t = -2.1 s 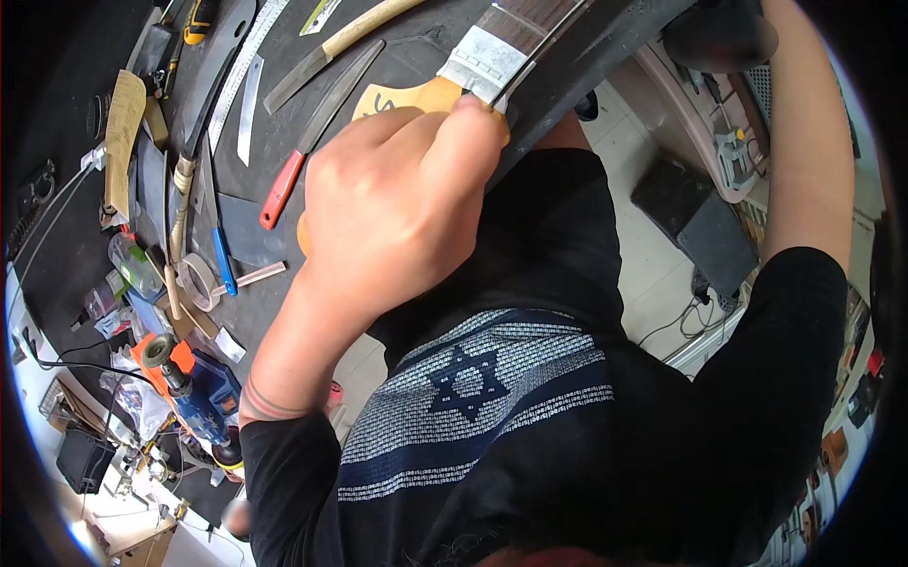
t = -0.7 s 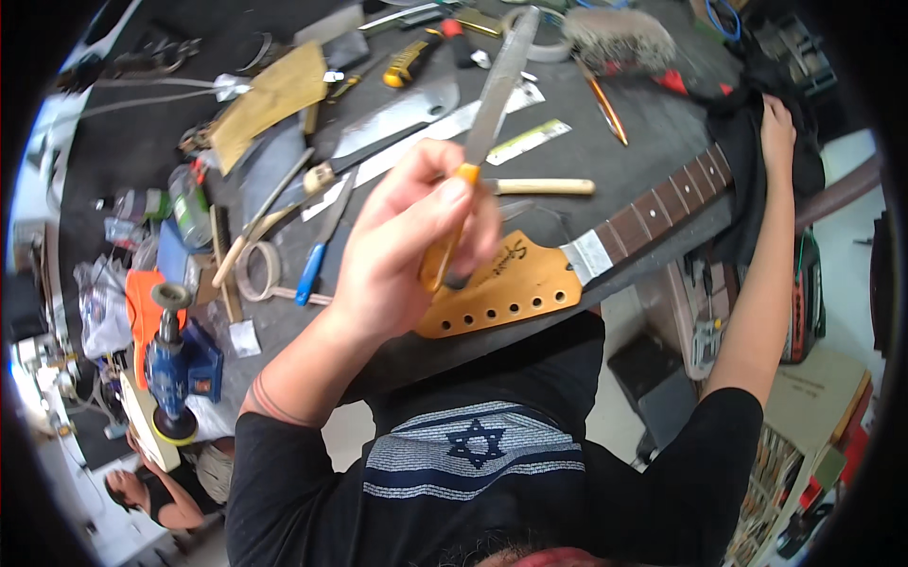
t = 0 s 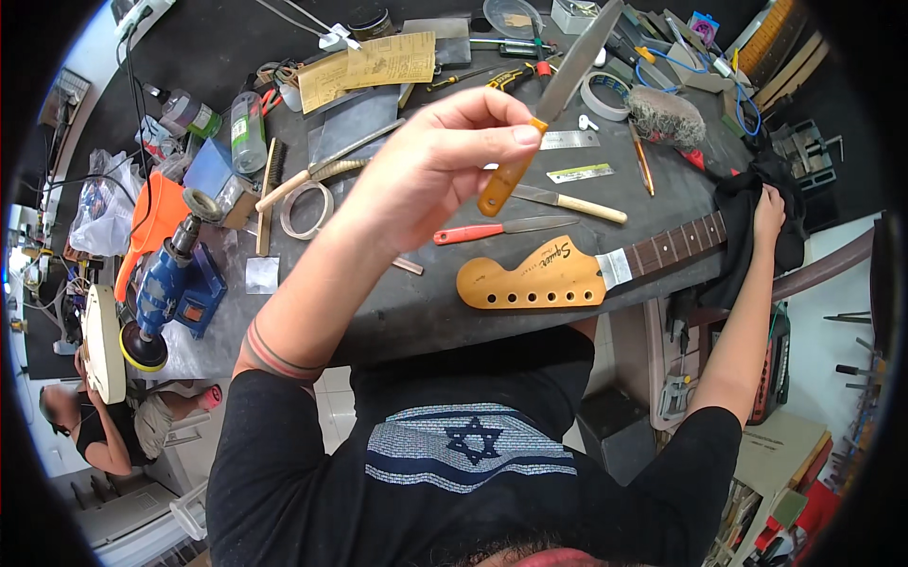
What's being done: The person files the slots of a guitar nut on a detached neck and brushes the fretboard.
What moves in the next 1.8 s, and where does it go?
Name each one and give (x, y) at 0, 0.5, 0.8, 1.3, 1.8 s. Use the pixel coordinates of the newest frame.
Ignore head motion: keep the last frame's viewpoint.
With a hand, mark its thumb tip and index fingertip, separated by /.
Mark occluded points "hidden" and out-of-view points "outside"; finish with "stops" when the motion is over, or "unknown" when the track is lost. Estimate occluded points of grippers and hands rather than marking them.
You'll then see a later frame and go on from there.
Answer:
orange-handled nut file: (548, 112) (489, 210) stops
left hand: (523, 131)/(524, 128) (463, 217)/(459, 208) (446, 170)/(446, 157) (405, 126)/(403, 114) (472, 176)/(465, 168)

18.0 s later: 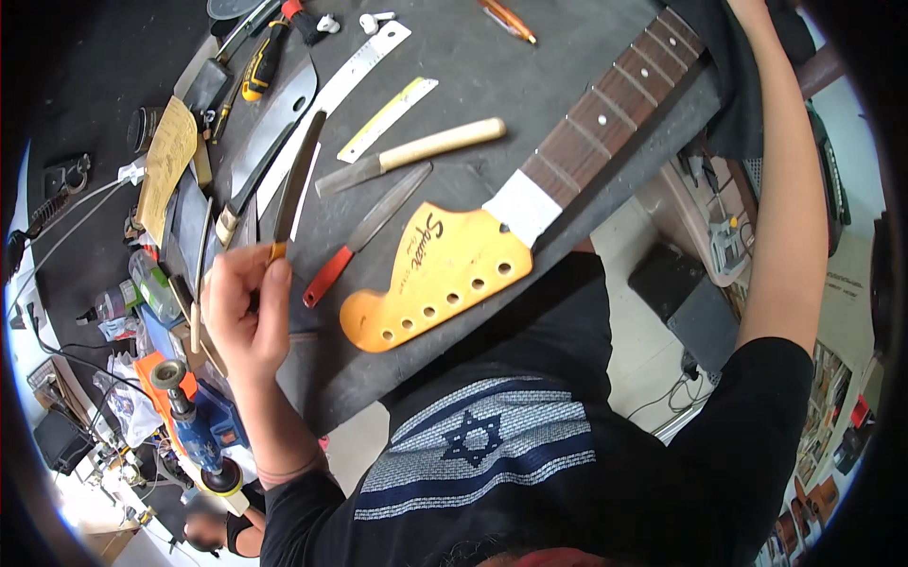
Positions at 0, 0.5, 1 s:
orange-handled nut file: (284, 231) (296, 253) (278, 260)
left hand: (273, 262)/(268, 255) (270, 279)/(261, 273) (239, 228)/(237, 219)

